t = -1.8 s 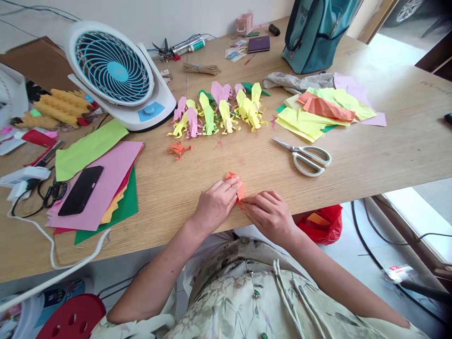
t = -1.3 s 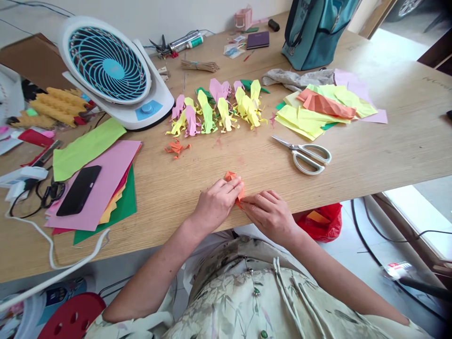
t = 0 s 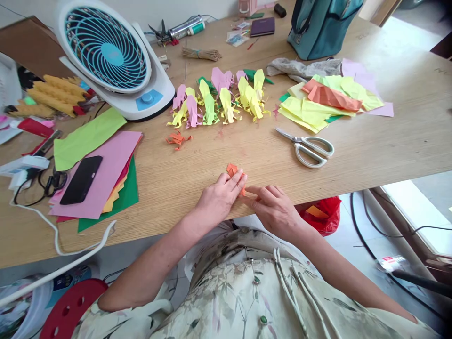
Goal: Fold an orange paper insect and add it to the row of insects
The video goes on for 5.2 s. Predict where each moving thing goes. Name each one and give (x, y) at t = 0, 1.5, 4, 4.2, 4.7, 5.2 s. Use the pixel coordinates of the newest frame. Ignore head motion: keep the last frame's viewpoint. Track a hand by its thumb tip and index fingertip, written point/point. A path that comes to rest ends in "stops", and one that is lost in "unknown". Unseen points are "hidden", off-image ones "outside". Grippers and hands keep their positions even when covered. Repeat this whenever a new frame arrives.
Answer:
orange folded paper: (237, 178) (241, 184) (238, 184) (239, 184) (235, 173) (239, 159)
left hand: (230, 191)/(246, 178) (245, 176)/(245, 175) (252, 203)/(245, 175) (251, 204)/(242, 165) (248, 193)/(217, 151) (231, 165)/(231, 153)
right hand: (254, 207)/(240, 198) (252, 213)/(243, 205) (270, 179)/(258, 181) (249, 172)/(247, 171) (239, 174)/(240, 164) (237, 165)/(246, 150)

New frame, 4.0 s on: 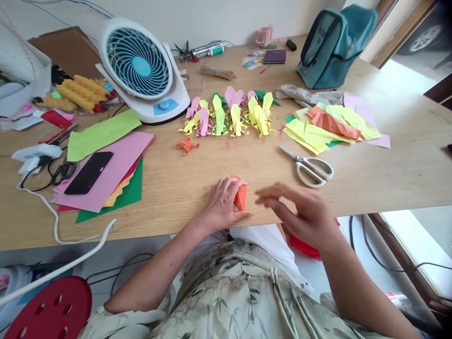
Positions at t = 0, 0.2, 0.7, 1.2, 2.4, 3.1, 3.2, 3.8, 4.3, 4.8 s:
orange folded paper: (240, 194) (241, 194) (238, 183) (244, 170) (238, 177) (231, 179) (230, 180) (240, 192) stops
left hand: (251, 214)/(247, 186) (251, 216)/(245, 176) (249, 204)/(224, 160) (235, 175)/(237, 163) (231, 177)/(237, 177) (220, 172)/(223, 167) (220, 173)/(227, 164) (227, 185)/(231, 191) (228, 195)/(233, 194) (231, 200)/(233, 199)
right hand: (271, 192)/(260, 193) (252, 183)/(250, 182) (243, 184)/(244, 175) (242, 175)/(251, 162) (242, 176)/(239, 168) (245, 185)/(238, 175) (245, 186)/(238, 177) (251, 187)/(242, 186) (251, 196)/(246, 200) (246, 202)/(244, 200)

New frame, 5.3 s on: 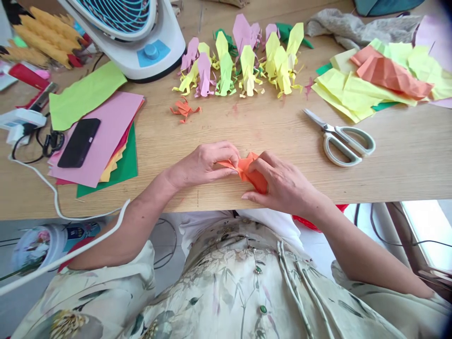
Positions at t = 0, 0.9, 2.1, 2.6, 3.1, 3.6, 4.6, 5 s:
orange folded paper: (249, 171) (252, 169) (260, 155) (259, 152) (262, 155) stops
left hand: (238, 173)/(238, 172) (243, 170)/(243, 171) (256, 159)/(254, 146) (253, 169)/(252, 171) (254, 164)/(249, 149) (253, 164)/(251, 156) (255, 164)/(253, 154) (256, 165)/(256, 158)
right hand: (244, 195)/(253, 178) (252, 184)/(253, 181) (270, 157)/(276, 160) (266, 156)/(268, 153) (266, 150)/(274, 146) (265, 141)/(269, 139) (266, 132)/(263, 131) (264, 130)/(262, 129)

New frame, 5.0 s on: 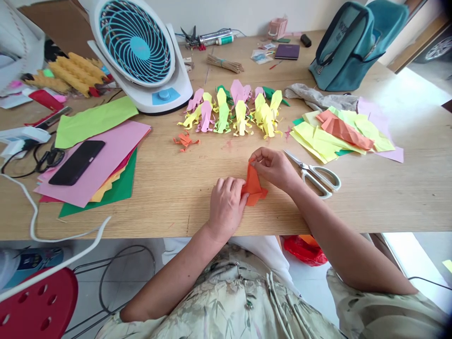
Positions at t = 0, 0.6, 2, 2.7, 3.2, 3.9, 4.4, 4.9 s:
orange folded paper: (253, 185) (254, 187) (251, 190) (253, 190) (254, 189) (252, 188) (249, 190) (242, 190)
left hand: (245, 193)/(246, 188) (246, 193)/(249, 192) (247, 197)/(248, 195) (244, 196)/(248, 194) (245, 196)/(248, 194) (245, 196)/(248, 194) (236, 191)/(238, 180) (233, 182)/(242, 179)
right hand: (252, 165)/(251, 164) (254, 171)/(251, 169) (250, 184)/(245, 177) (253, 179)/(248, 177) (254, 175)/(251, 175) (253, 189)/(253, 171) (257, 188)/(253, 179) (247, 190)/(245, 184)

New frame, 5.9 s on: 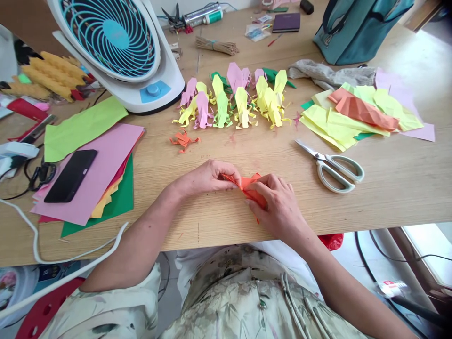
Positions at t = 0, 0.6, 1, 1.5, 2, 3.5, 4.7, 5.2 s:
orange folded paper: (249, 188) (250, 189) (252, 191) (255, 193) (257, 194) (257, 194) stops
left hand: (238, 188)/(240, 189) (239, 190)/(231, 187) (250, 192)/(249, 177) (256, 190)/(257, 184) (256, 191)/(262, 183) (252, 184)/(259, 185) (265, 219)/(263, 220) (259, 219)/(259, 217)
right hand: (249, 200)/(247, 194) (251, 196)/(249, 194) (252, 193)/(250, 194) (253, 195)/(254, 196) (255, 195)/(256, 185) (254, 193)/(253, 188) (268, 198)/(256, 196) (270, 200)/(258, 199)

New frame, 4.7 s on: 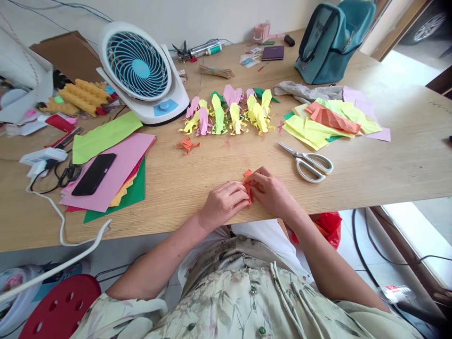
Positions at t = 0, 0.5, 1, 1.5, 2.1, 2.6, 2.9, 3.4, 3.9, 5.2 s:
left hand: (250, 201)/(250, 203) (246, 202)/(247, 201) (244, 205)/(247, 203) (242, 208)/(250, 201) (241, 210)/(247, 197) (241, 210)/(246, 197) (241, 210)/(246, 198) (240, 209)/(245, 197) (239, 208)/(244, 199) (251, 187)/(250, 188)
right hand: (255, 187)/(245, 186) (256, 188)/(247, 188) (251, 191)/(242, 189) (249, 190)/(241, 188) (249, 187)/(242, 186) (247, 193)/(237, 187) (247, 195)/(239, 190) (250, 198)/(239, 194) (252, 201)/(239, 196) (252, 204)/(245, 204)

